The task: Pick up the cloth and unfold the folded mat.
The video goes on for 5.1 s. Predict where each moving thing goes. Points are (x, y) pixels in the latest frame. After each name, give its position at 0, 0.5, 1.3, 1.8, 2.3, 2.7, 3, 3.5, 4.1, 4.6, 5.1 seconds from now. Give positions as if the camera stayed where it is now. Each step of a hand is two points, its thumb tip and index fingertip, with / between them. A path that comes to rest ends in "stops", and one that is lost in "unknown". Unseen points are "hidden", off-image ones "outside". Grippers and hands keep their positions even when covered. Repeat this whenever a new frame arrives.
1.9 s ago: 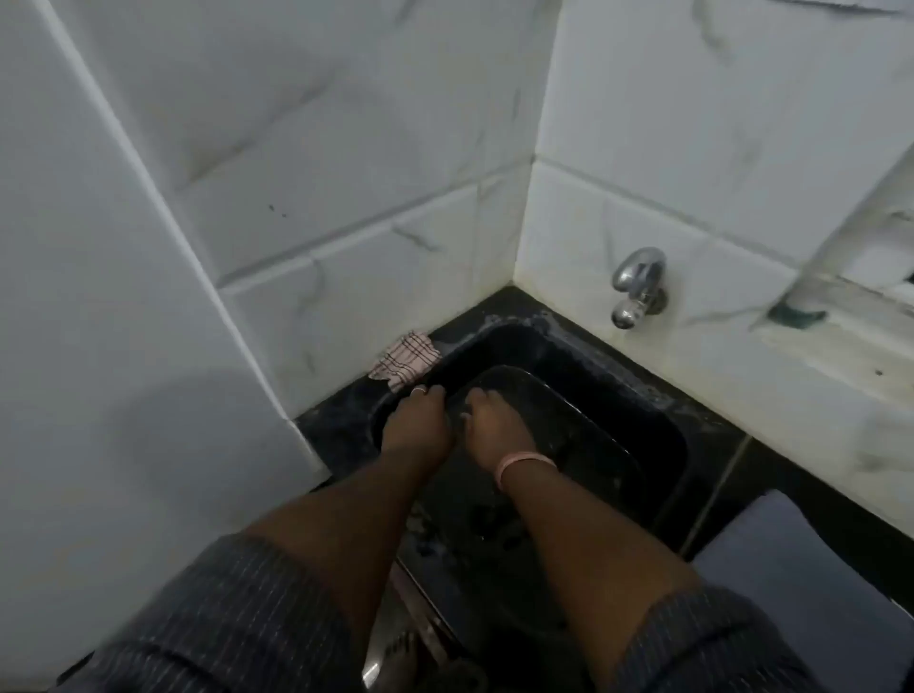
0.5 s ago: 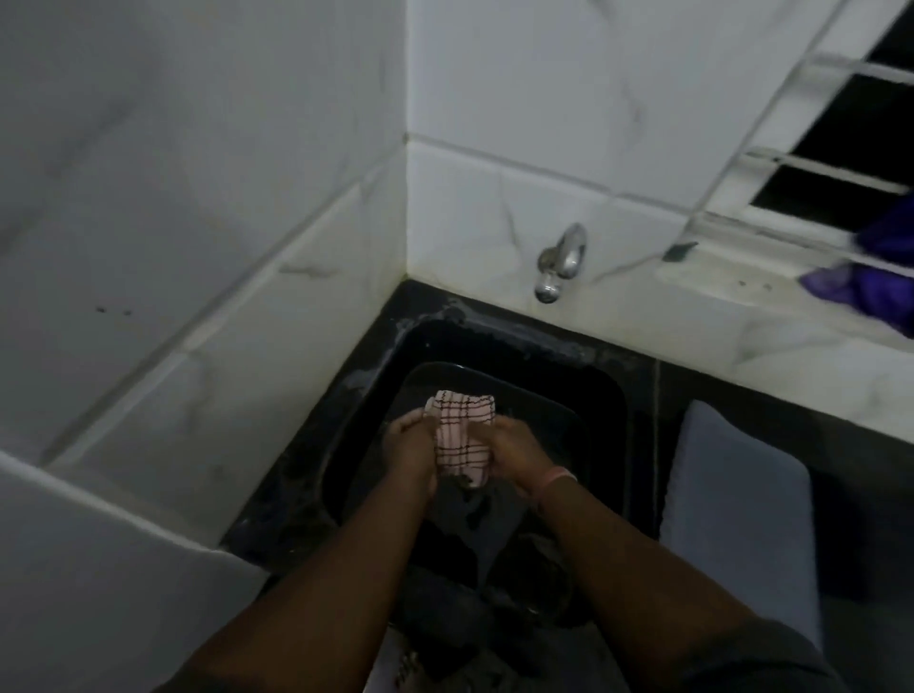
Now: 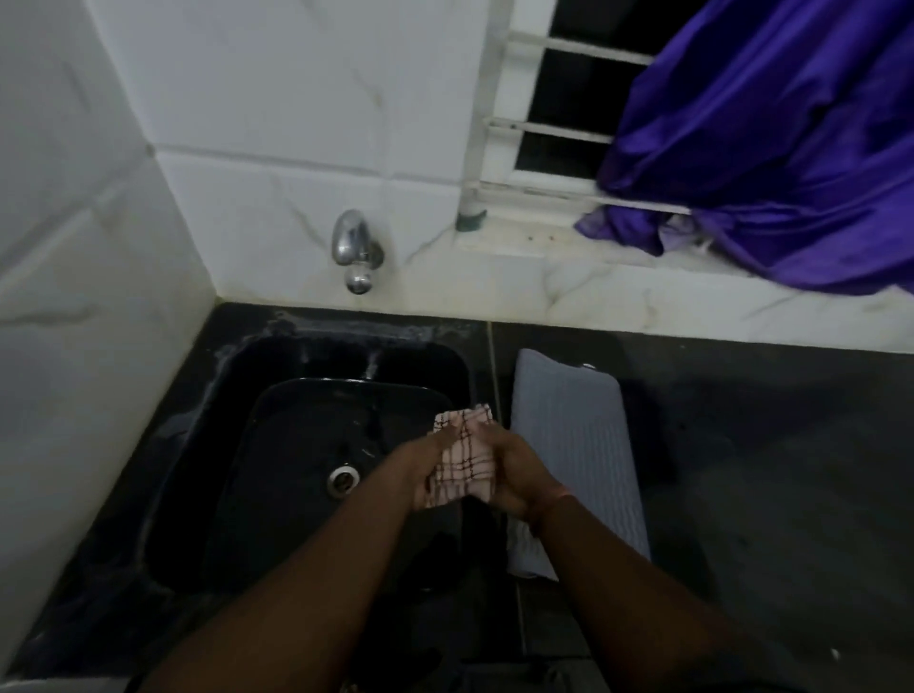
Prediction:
pink checked cloth: (463, 456) (663, 468) (771, 465) stops
grey ribbed silicone mat: (576, 457) (576, 457) (576, 457) (595, 471) (609, 464) (581, 462) (555, 457) (568, 437) (578, 448) (544, 381) (555, 395)
left hand: (462, 426)/(476, 450) (618, 458)/(613, 453) (650, 449)/(648, 444) (510, 457)/(514, 457) (563, 449)/(555, 465) (487, 447)/(482, 432) (467, 474)/(463, 460) (486, 465)/(479, 459) (488, 471)/(478, 456) (494, 459)/(498, 449) (501, 447)/(500, 454)
right hand: (467, 427)/(446, 425) (627, 448)/(623, 447) (717, 467)/(733, 458) (622, 452)/(625, 454) (615, 433)/(618, 435) (608, 407)/(612, 407) (566, 371)/(574, 365) (595, 354)/(599, 350) (625, 384)/(620, 377) (556, 296)/(562, 286) (563, 310)/(565, 302)

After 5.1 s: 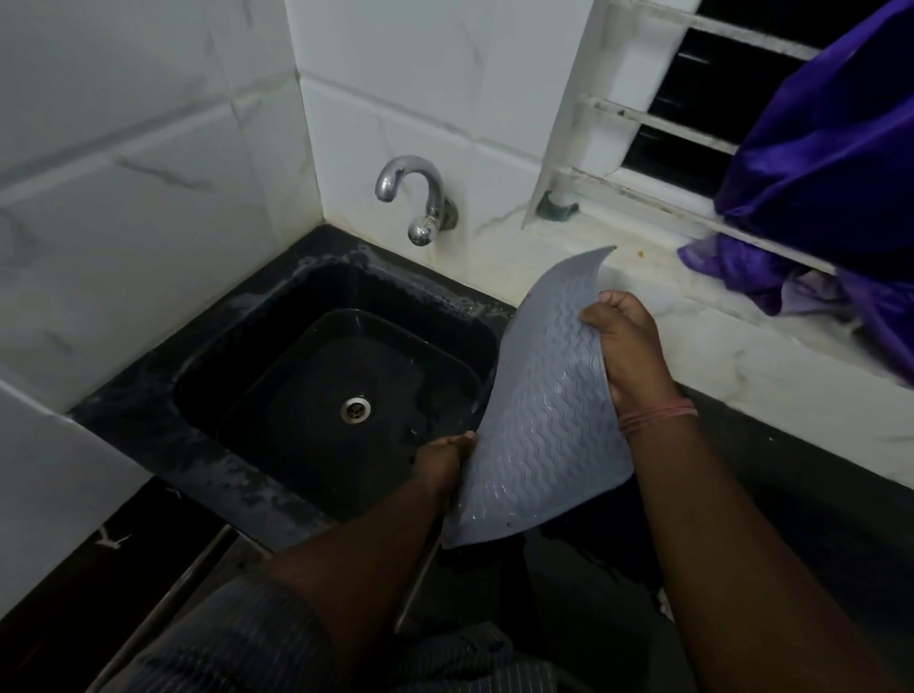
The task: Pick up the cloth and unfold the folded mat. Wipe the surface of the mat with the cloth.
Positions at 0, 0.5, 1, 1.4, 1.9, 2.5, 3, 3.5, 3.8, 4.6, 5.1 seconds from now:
pink checked cloth: (665, 602) (665, 602) (665, 602) (665, 602) (740, 589) (589, 569) (549, 544) (452, 549) (437, 565) (455, 537) (453, 540)
grey ribbed silicone mat: (547, 407) (554, 473) (556, 503) (563, 513) (560, 518) (546, 518) (548, 519) (565, 504) stops
left hand: (480, 437)/(479, 445) (465, 448)/(465, 445) (479, 472)/(468, 465) (464, 495)/(456, 483) (441, 491)/(438, 481) (417, 564)/(415, 557) (406, 552)/(412, 547) (416, 553)/(422, 547) (408, 555)/(420, 562) (403, 553)/(413, 560) (420, 534)/(429, 538)
right hand: (579, 317)/(585, 308) (642, 435)/(638, 433) (653, 502)/(665, 505) (667, 534)/(666, 538) (682, 587)/(714, 566) (607, 554)/(587, 516) (537, 505)/(534, 486) (445, 568)/(443, 509) (439, 572)/(422, 538) (449, 537)/(441, 529) (450, 539)/(441, 535)

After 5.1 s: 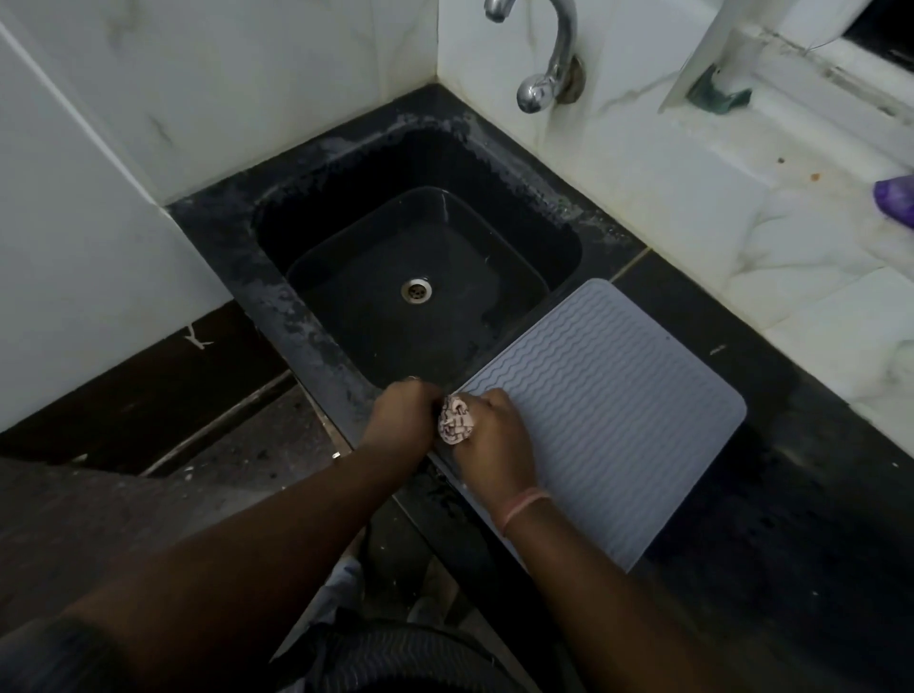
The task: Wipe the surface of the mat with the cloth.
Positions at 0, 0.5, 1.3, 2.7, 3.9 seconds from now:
pink checked cloth: (457, 420) (526, 349) (522, 370) (568, 323) (618, 280)
left hand: (432, 411)/(440, 418) (444, 409)/(441, 416) (451, 417)/(449, 423) (507, 376)/(501, 375) (517, 379)/(517, 341)
right hand: (458, 425)/(452, 419) (528, 351)/(529, 351) (519, 379)/(525, 353) (566, 324)/(564, 326) (615, 295)/(610, 287)

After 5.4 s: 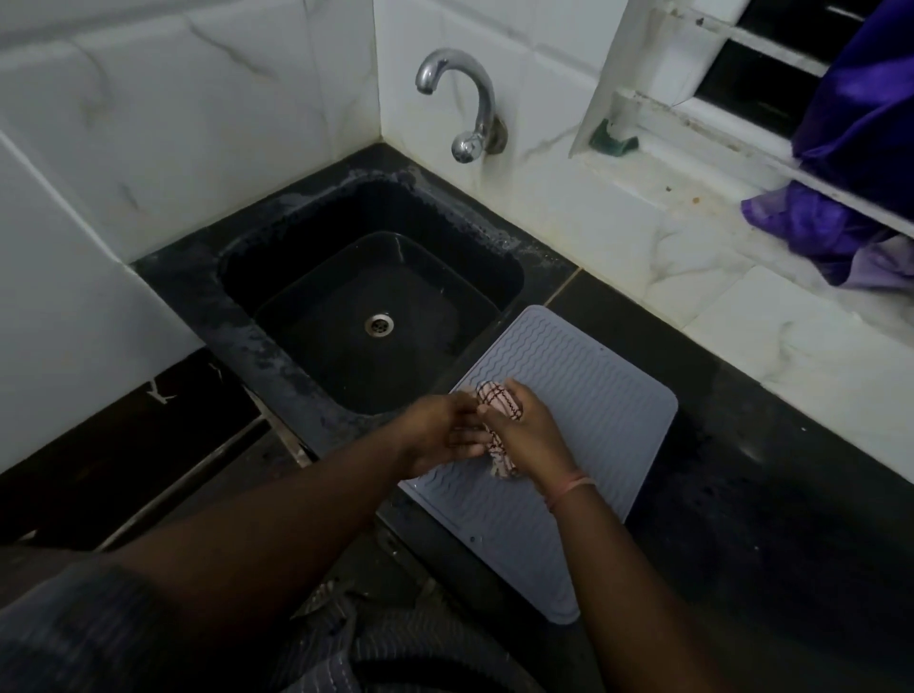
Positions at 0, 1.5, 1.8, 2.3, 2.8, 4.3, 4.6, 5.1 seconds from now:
pink checked cloth: (498, 420) (412, 456) (457, 399) (474, 382) (426, 430) (485, 427) (460, 424) (423, 466)
left hand: (471, 394)/(488, 412) (391, 451)/(397, 455) (396, 448)/(401, 450) (393, 453)/(405, 438) (392, 454)/(395, 452) (460, 422)/(480, 419) (405, 448)/(412, 446) (399, 457)/(412, 453)
right hand: (483, 403)/(506, 377) (415, 466)/(406, 443) (457, 403)/(454, 392) (474, 389)/(478, 371) (426, 453)/(417, 429) (483, 441)/(472, 398) (470, 445)/(463, 415) (427, 476)/(420, 459)

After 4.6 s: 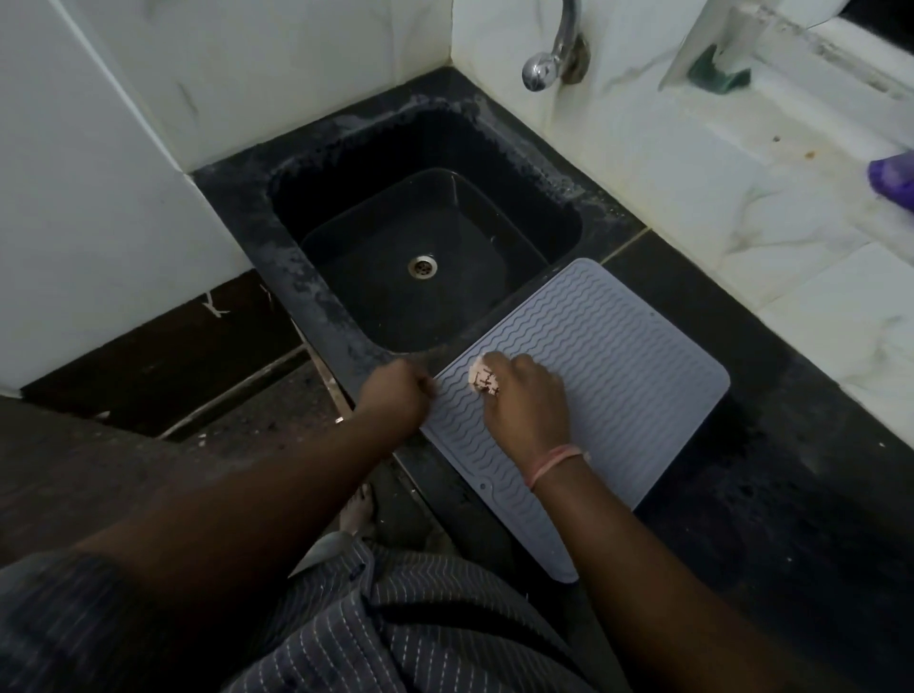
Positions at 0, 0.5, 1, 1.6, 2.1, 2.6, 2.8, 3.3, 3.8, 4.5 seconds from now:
pink checked cloth: (484, 376) (440, 411) (495, 358) (463, 392) (491, 359) (535, 317) (531, 322) (517, 341) (538, 318) (572, 283)
left hand: (425, 391)/(432, 390) (419, 398)/(432, 397) (438, 387)/(443, 381) (462, 362)/(447, 375) (460, 372)/(464, 356) (461, 363)/(470, 347) (477, 363)/(481, 344) (495, 339)/(510, 325) (500, 338)/(520, 318) (508, 335)/(540, 287)
right hand: (491, 398)/(488, 367) (442, 421)/(438, 404) (494, 366)/(503, 349) (469, 402)/(467, 386) (496, 368)/(497, 358) (543, 329)/(543, 316) (533, 333)/(537, 321) (524, 350)/(520, 338) (536, 322)/(541, 321) (577, 288)/(577, 288)

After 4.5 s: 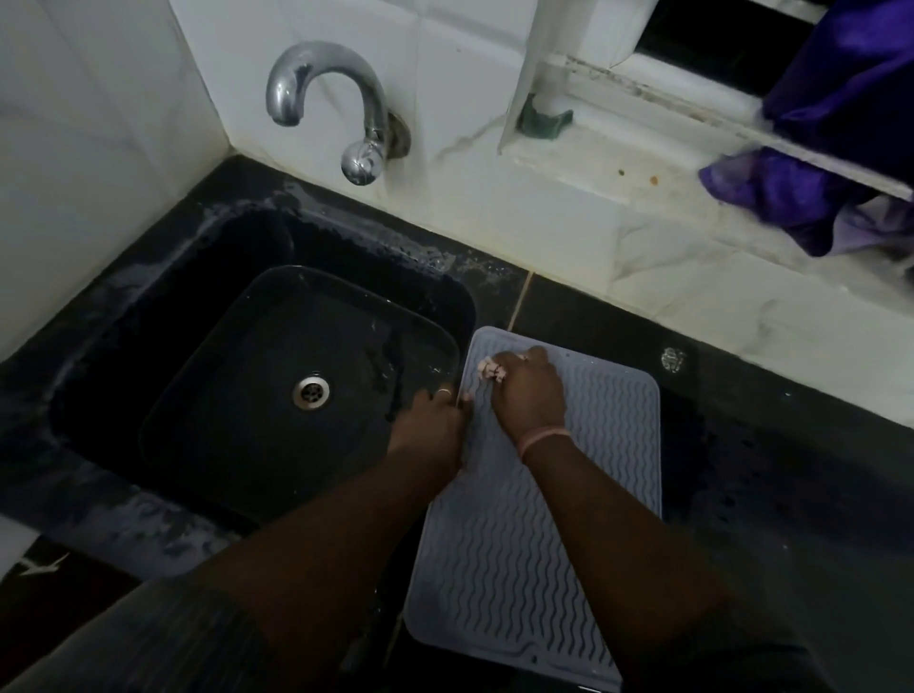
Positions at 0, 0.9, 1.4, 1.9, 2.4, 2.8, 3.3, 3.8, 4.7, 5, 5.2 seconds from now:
pink checked cloth: (493, 370) (497, 339) (489, 382) (485, 362) (484, 395) (466, 464) (477, 423) (457, 507) (450, 505) (460, 453) (455, 443)
left hand: (458, 463)/(465, 391) (472, 433)/(476, 349) (474, 426)/(477, 351) (478, 437)/(475, 358) (452, 436)/(470, 378) (459, 432)/(468, 381) (441, 458)/(454, 448) (447, 460)/(452, 455) (432, 493)/(419, 495) (432, 524)/(416, 559) (413, 562)/(400, 582)
right hand: (502, 375)/(499, 371) (502, 345)/(503, 342) (489, 382)/(485, 387) (497, 372)/(489, 361) (492, 398)/(488, 394) (477, 482)/(474, 465) (485, 435)/(478, 430) (458, 517)/(459, 518) (465, 515)/(453, 504) (467, 459)/(463, 450) (467, 454)/(466, 444)

